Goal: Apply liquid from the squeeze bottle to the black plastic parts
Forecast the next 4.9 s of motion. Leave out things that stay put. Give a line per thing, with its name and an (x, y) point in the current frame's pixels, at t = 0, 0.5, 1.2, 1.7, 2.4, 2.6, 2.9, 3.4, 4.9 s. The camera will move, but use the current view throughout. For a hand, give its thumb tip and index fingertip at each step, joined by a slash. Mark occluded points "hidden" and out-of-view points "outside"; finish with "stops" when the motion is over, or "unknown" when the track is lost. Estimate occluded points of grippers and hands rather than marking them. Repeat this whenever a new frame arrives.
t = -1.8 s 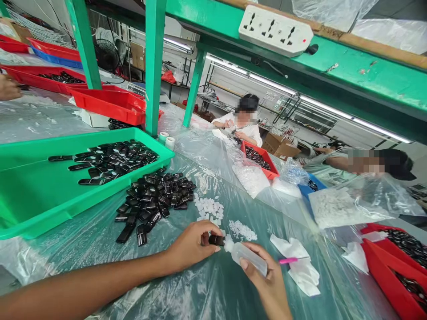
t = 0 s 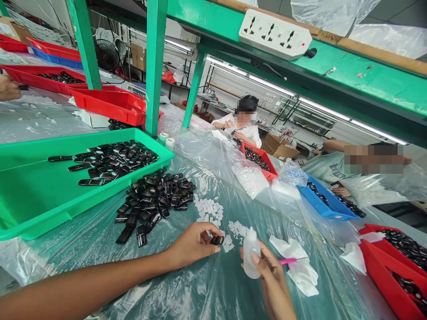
translucent squeeze bottle: (252, 254) (243, 259) (245, 259) (251, 251) (269, 259) stops
black plastic part: (217, 240) (215, 240) (214, 243) (215, 242) (216, 240) (217, 236) (217, 239) (221, 247) (218, 255)
left hand: (222, 250)/(222, 240) (216, 247)/(223, 243) (215, 250)/(222, 246) (221, 252)/(223, 242) (225, 248)/(225, 250) (224, 246)/(226, 247) (216, 243)/(225, 246) (229, 259)/(233, 257) (226, 269)/(231, 256)
right hand: (256, 250)/(250, 237) (242, 257)/(239, 251) (238, 261)/(239, 249) (252, 250)/(253, 236) (273, 250)/(283, 244) (246, 253)/(240, 241) (233, 246)/(225, 237) (238, 252)/(234, 242) (231, 249)/(228, 241)

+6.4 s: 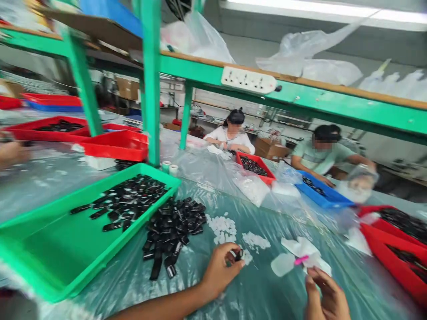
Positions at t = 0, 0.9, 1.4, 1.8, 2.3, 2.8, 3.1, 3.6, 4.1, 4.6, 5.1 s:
translucent squeeze bottle: (284, 264) (277, 247) (275, 261) (270, 262) (270, 264) (271, 265) (272, 263) (282, 250) (283, 255) stops
black plastic part: (236, 255) (241, 259) (242, 260) (242, 262) (241, 263) (242, 264) (243, 263) (243, 260) (242, 260) (246, 267) (247, 274)
pink-handled needle tool: (302, 260) (302, 260) (302, 260) (302, 260) (302, 260) (302, 260) (302, 260) (302, 260) (302, 260) (301, 260) (308, 270)
left hand: (243, 262)/(243, 252) (250, 266)/(249, 259) (249, 266)/(248, 260) (249, 268)/(249, 262) (248, 270)/(249, 265) (249, 270)/(250, 266) (250, 269)/(251, 262) (249, 266)/(251, 258) (249, 264)/(253, 258) (252, 274)/(257, 269) (255, 279)/(263, 276)

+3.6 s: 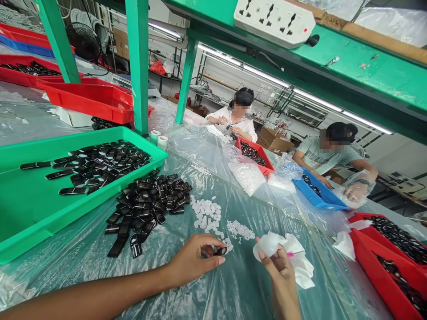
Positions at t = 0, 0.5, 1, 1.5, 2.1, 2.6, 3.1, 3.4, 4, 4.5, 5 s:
black plastic part: (219, 251) (218, 250) (221, 259) (221, 267) (220, 270) (220, 266) (220, 266) (220, 264) (222, 279) (221, 278) (226, 267)
pink-handled needle tool: (291, 254) (291, 254) (284, 257) (297, 278) (271, 279) (276, 291) (282, 305) (309, 259) (279, 259) stops
left hand: (225, 259)/(229, 249) (225, 256)/(231, 250) (226, 268)/(233, 262) (229, 275)/(238, 271) (226, 278)/(239, 276) (230, 274)/(237, 270) (230, 274)/(238, 271) (229, 271)/(239, 268) (226, 291)/(240, 286) (226, 291)/(239, 286) (234, 279)/(232, 285)

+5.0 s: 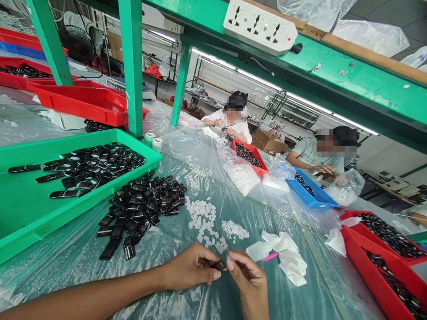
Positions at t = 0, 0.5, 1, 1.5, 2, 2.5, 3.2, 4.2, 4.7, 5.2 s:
black plastic part: (219, 265) (213, 264) (212, 256) (213, 252) (214, 255) (212, 260) (212, 257) stops
left hand: (226, 277)/(225, 283) (223, 272)/(202, 276) (221, 260)/(218, 278) (223, 255)/(214, 271) (225, 262)/(224, 272) (225, 265)/(203, 268) (224, 261)/(206, 271) (225, 259)/(223, 273) stops
right hand: (228, 264)/(229, 256) (225, 265)/(224, 253) (225, 265)/(220, 248) (241, 251)/(231, 239) (241, 249)/(231, 246) (231, 256)/(228, 254) (228, 261)/(224, 250) (270, 249)/(272, 232) (307, 259)/(306, 255) (302, 260)/(298, 260)

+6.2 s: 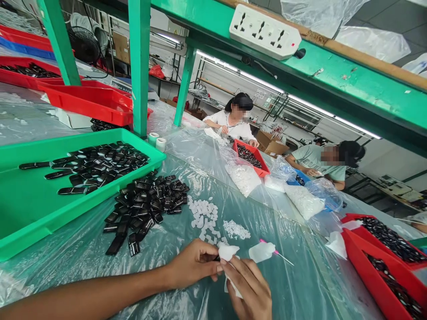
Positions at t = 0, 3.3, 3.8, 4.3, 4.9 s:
translucent squeeze bottle: (262, 252) (262, 252) (262, 253) (264, 252) (268, 244)
black plastic part: hidden (188, 218) (180, 253) (196, 251) (210, 252)
white tissue: (229, 260) hidden (313, 274) stops
left hand: (228, 269)/(227, 277) (189, 208)/(193, 203) (186, 253)/(202, 238) (205, 251)/(207, 242) (217, 248)/(219, 236)
right hand: (232, 276)/(222, 263) (290, 246)/(274, 237) (262, 260)/(259, 245) (260, 257)/(258, 248) (269, 252)/(262, 235)

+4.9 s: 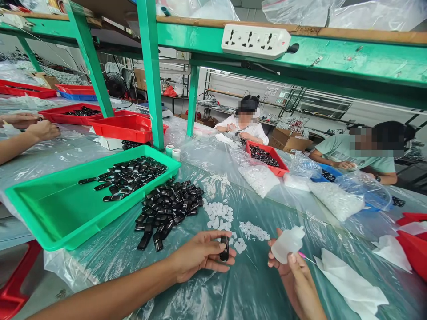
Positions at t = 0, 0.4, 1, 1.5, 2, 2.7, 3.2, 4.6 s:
translucent squeeze bottle: (288, 244) (286, 253) (268, 259) (270, 261) (272, 265) (271, 269) (270, 271) (268, 266)
black plastic part: (224, 248) (243, 250) (239, 255) (237, 253) stops
left hand: (230, 244)/(233, 234) (246, 260)/(247, 237) (244, 263)/(250, 248) (242, 262)/(251, 249) (240, 262)/(250, 253) (241, 262)/(250, 255) (240, 262)/(242, 259) (239, 261)/(247, 254)
right hand: (288, 251)/(280, 235) (295, 250)/(281, 256) (278, 248)/(264, 250) (275, 253)/(265, 253) (272, 259)/(271, 256) (271, 264)/(271, 260) (268, 266)/(269, 263) (268, 266)/(268, 257)

